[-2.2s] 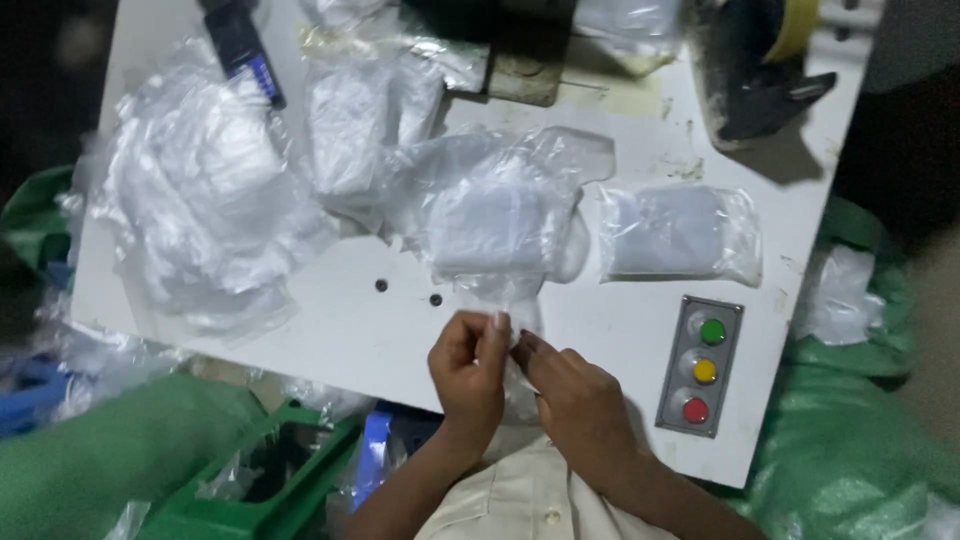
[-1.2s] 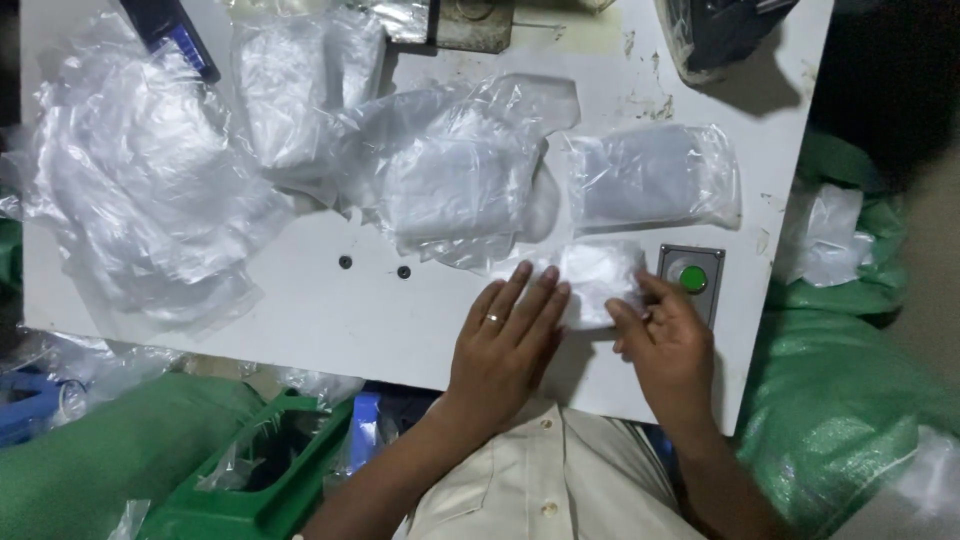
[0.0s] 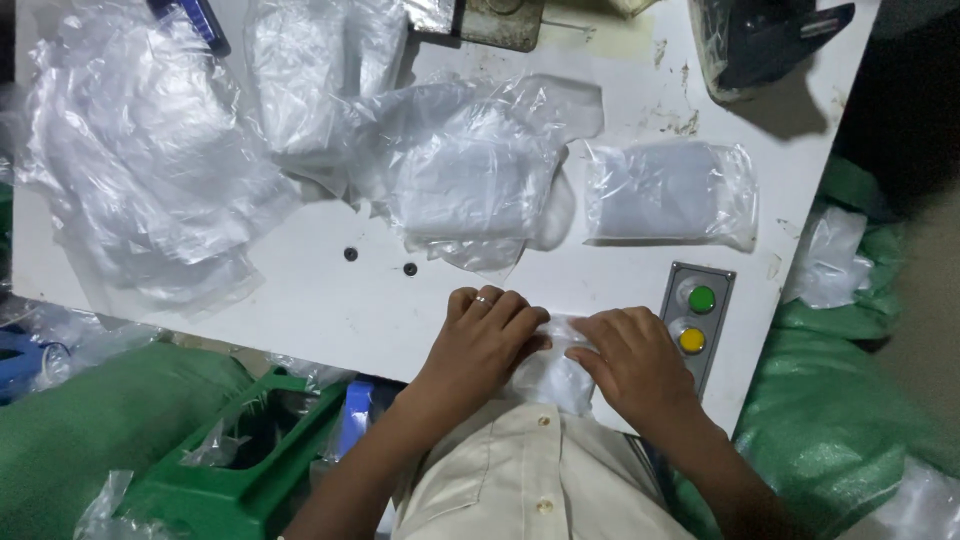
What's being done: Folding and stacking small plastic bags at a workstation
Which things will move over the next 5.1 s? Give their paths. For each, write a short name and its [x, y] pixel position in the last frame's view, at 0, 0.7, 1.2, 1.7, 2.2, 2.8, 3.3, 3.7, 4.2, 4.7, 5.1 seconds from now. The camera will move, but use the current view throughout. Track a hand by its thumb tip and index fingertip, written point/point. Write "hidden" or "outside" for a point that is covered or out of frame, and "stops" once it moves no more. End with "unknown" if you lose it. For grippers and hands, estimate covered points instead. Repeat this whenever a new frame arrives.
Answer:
small packet of clear plastic bags: [552, 364] [525, 361] [481, 321] [524, 301] [624, 363] hidden hidden hidden hidden hidden hidden
small packet of clear plastic bags: [669, 192] [669, 192] [669, 192] [669, 192] [669, 192] [669, 192] [566, 263] [557, 290] [555, 357] [549, 358] [501, 304]
left hand: [542, 340]/[536, 327] [518, 395]/[507, 398] [503, 362]/[494, 367] [547, 345]/[547, 355] [590, 312]/[579, 303] [552, 242]/[546, 236] [561, 316]/[570, 272] [536, 277]/[543, 250] [546, 342]/[538, 333] [539, 342]/[527, 331] [493, 351]/[480, 368]
right hand: [567, 353]/[570, 324] [669, 223]/[689, 217] [830, 5]/[837, 57] [613, 313]/[620, 341] [626, 342]/[641, 317] [814, 273]/[817, 275] [579, 285]/[601, 267] [537, 357]/[555, 303] [569, 350]/[569, 325] [569, 338]/[565, 310] outside

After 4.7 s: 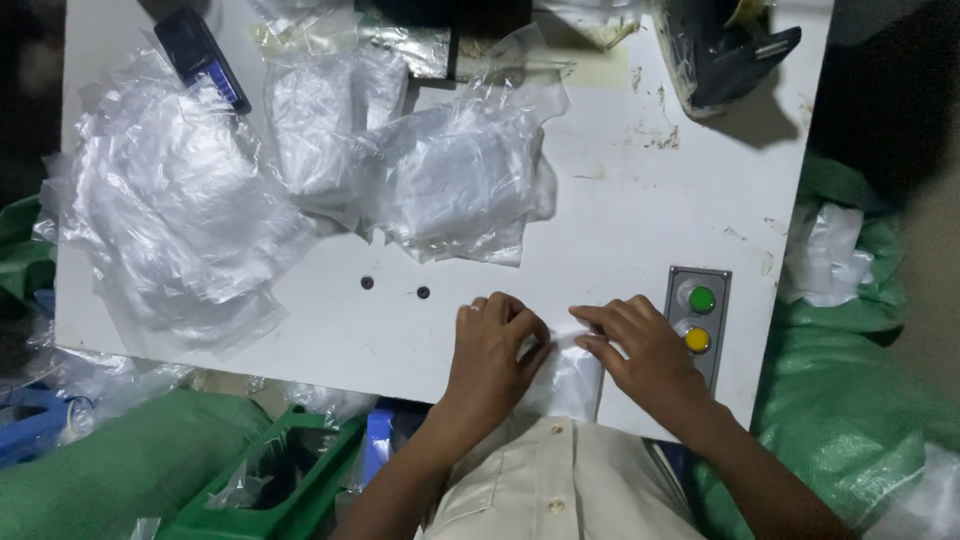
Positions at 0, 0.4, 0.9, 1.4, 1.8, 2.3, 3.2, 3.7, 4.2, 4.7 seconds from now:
small packet of clear plastic bags: [564, 368] [514, 316] [514, 302] [587, 315] [958, 304] hidden hidden hidden hidden hidden
small packet of clear plastic bags: [454, 186] [454, 186] [454, 186] [454, 186] [454, 186] [583, 301] [562, 359] [556, 371] [516, 344] [512, 319]
left hand: [553, 350]/[541, 340] [510, 355]/[500, 370] [532, 351]/[521, 358] [581, 331]/[559, 332] [503, 237]/[490, 217] [590, 342]/[583, 298] [557, 339]/[547, 322] [541, 339]/[531, 340] [499, 360]/[494, 364] [527, 355]/[520, 363]
right hand: [581, 344]/[575, 319] [807, 19]/[828, 20] [748, 139]/[754, 157] [591, 318]/[617, 305] [838, 307]/[895, 312] [599, 301]/[608, 275] [568, 358]/[577, 310] [566, 346]/[574, 344] [785, 64]/[799, 69] [757, 109]/[779, 132]

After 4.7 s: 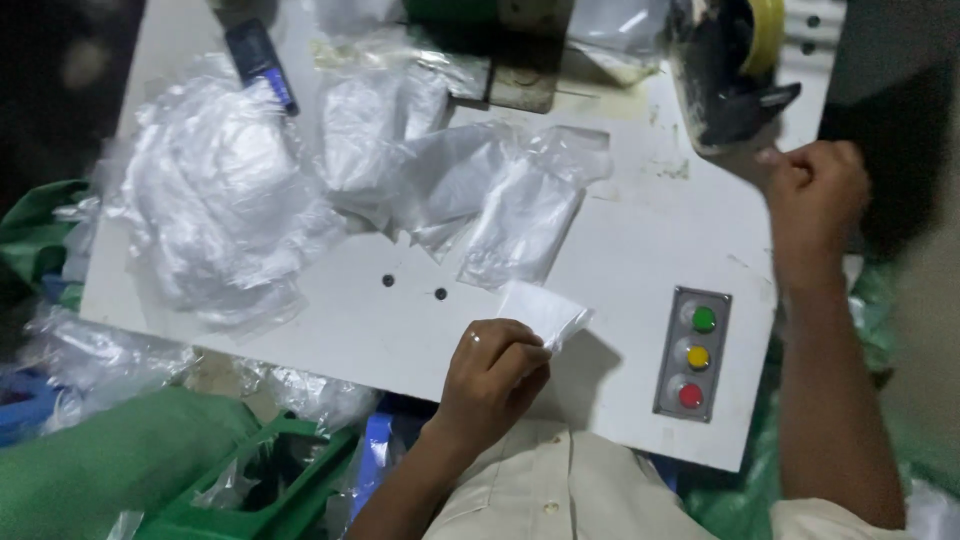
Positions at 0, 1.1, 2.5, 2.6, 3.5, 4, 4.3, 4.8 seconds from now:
small packet of clear plastic bags: [540, 315] [926, 323] hidden hidden hidden hidden hidden hidden
folded bundle of clear plastic bags: hidden hidden [396, 143] [471, 208] [544, 447] [517, 428] [589, 404] [603, 410]
bundle of clear plastic bags: hidden hidden [467, 211] [501, 296] stops
stack of flat clear plastic bags: [618, 24] [618, 24] [683, 183] [689, 227] hidden hidden hidden hidden
left hand: [543, 358]/[537, 363] [495, 250]/[499, 243] [394, 210]/[393, 170] [454, 268]/[460, 226] [514, 444]/[487, 479] [516, 430]/[529, 394] [407, 345]/[410, 349] [261, 203]/[274, 225]
right hand: [761, 159]/[780, 181] [894, 345]/[903, 355] [693, 233]/[754, 216] [704, 266]/[763, 257] [582, 476]/[587, 411] [522, 461]/[567, 408] [560, 412]/[578, 387] [584, 417]/[605, 391]

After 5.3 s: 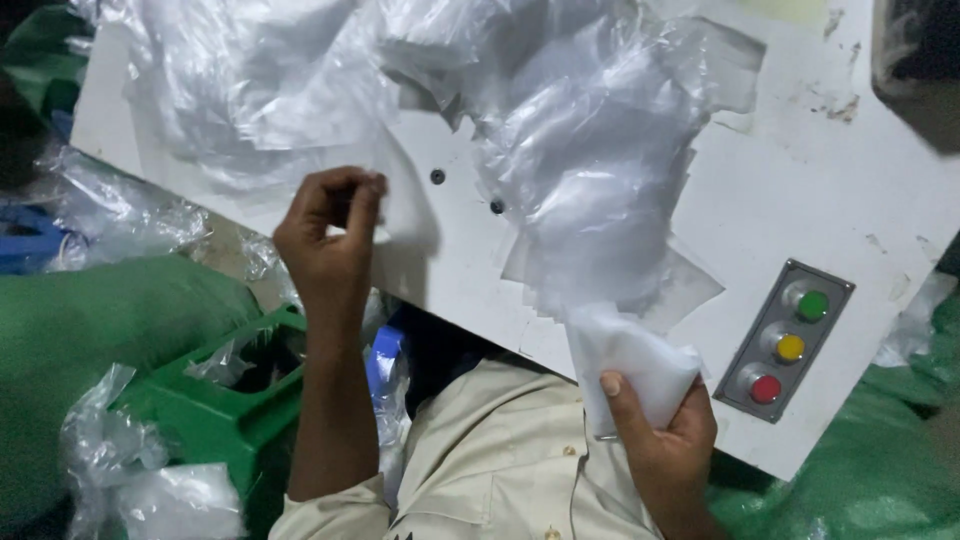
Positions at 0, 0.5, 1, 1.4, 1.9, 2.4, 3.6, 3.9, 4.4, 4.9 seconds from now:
folded bundle of clear plastic bags: [633, 368] [621, 361] [614, 375] [607, 312] [666, 329] [662, 304] [662, 381] [759, 318] [748, 282] [739, 286]
single clear plastic bag: [353, 172] [553, 323] [576, 329] [594, 298] [669, 321] [664, 298] [662, 381] [759, 318] [748, 282] [739, 286]
left hand: [375, 180]/[373, 181] [542, 301]/[542, 319] [662, 380]/[643, 360] [734, 459]/[708, 443] [671, 368]/[692, 318] [676, 297]/[685, 275] [647, 334]/[672, 329] [772, 321]/[776, 311] [787, 311]/[780, 312] [787, 313]/[787, 323]
right hand: [611, 379]/[645, 358] [608, 369]/[629, 341] [624, 373]/[642, 329] [619, 376]/[605, 386] [705, 354]/[719, 334] [613, 400]/[652, 348] [700, 356]/[719, 323] outside outside [803, 317]/[796, 351]

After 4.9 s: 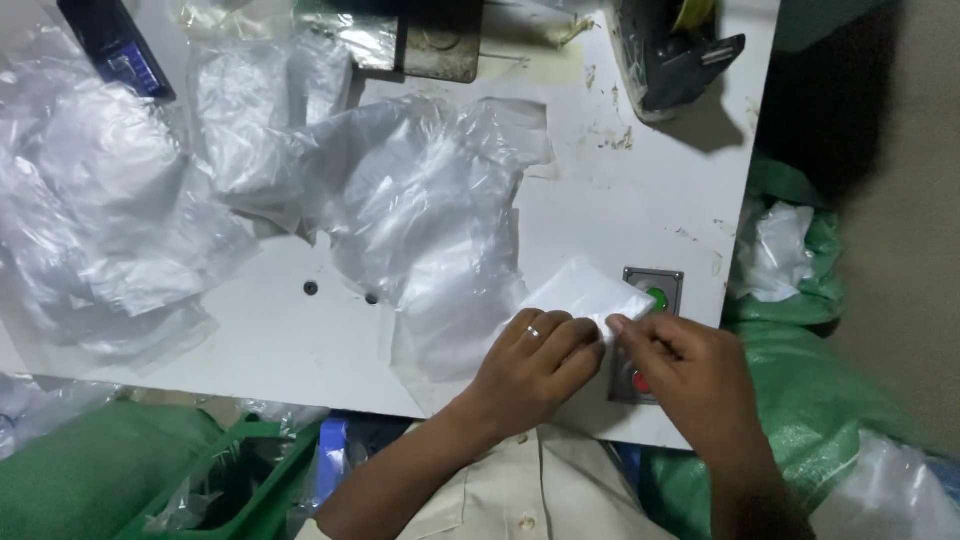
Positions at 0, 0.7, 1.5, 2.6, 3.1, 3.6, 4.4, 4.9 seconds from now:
folded bundle of clear plastic bags: [588, 300] [669, 206] stops
bundle of clear plastic bags: [447, 255] [447, 255] [427, 294] [500, 431] [524, 375] [553, 344] [474, 341] [464, 386]
single clear plastic bag: [588, 300] [669, 206] stops
single clear plastic bag: hidden hidden hidden hidden hidden [178, 225] [412, 366] [425, 337]
left hand: [589, 337]/[592, 345] [467, 360]/[454, 346] [418, 283]/[383, 289] [460, 404]/[441, 463] [474, 397]/[480, 349] [177, 202]/[175, 209] [355, 325]/[379, 354] [437, 340]/[430, 349]
right hand: [614, 329]/[623, 355] [614, 300]/[639, 257] [521, 335]/[519, 331] [511, 508]/[501, 408] [511, 412]/[547, 343] [533, 363]/[542, 327] [468, 368]/[472, 341] [459, 399]/[442, 357]

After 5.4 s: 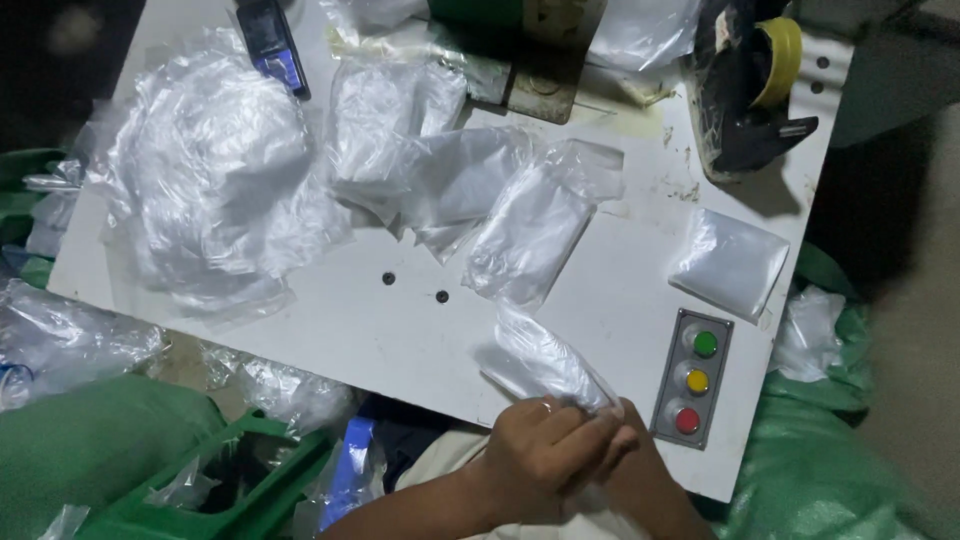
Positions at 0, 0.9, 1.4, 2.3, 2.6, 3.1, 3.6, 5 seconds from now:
bundle of clear plastic bags: [555, 375] [590, 358] [586, 410] [588, 349] [590, 347] [622, 355] [750, 257] hidden
single clear plastic bag: [540, 364] [590, 351] [586, 410] [588, 349] [590, 347] [622, 355] [750, 257] hidden
small packet of clear plastic bags: [528, 233] [528, 233] [528, 233] [528, 233] [528, 233] [528, 233] [528, 233] [560, 315]
left hand: [631, 437]/[615, 417] [580, 335]/[584, 297] [578, 376]/[571, 369] [590, 380]/[581, 388] [591, 383]/[584, 387] [632, 389]/[638, 383] [601, 319]/[598, 316] [561, 301]/[556, 281]
right hand: [582, 422]/[579, 447] [569, 407]/[603, 363] [594, 395]/[596, 370] [812, 71]/[796, 116] [801, 169]/[816, 195] [642, 369]/[634, 382] [737, 281]/[758, 231] [544, 411]/[551, 359]

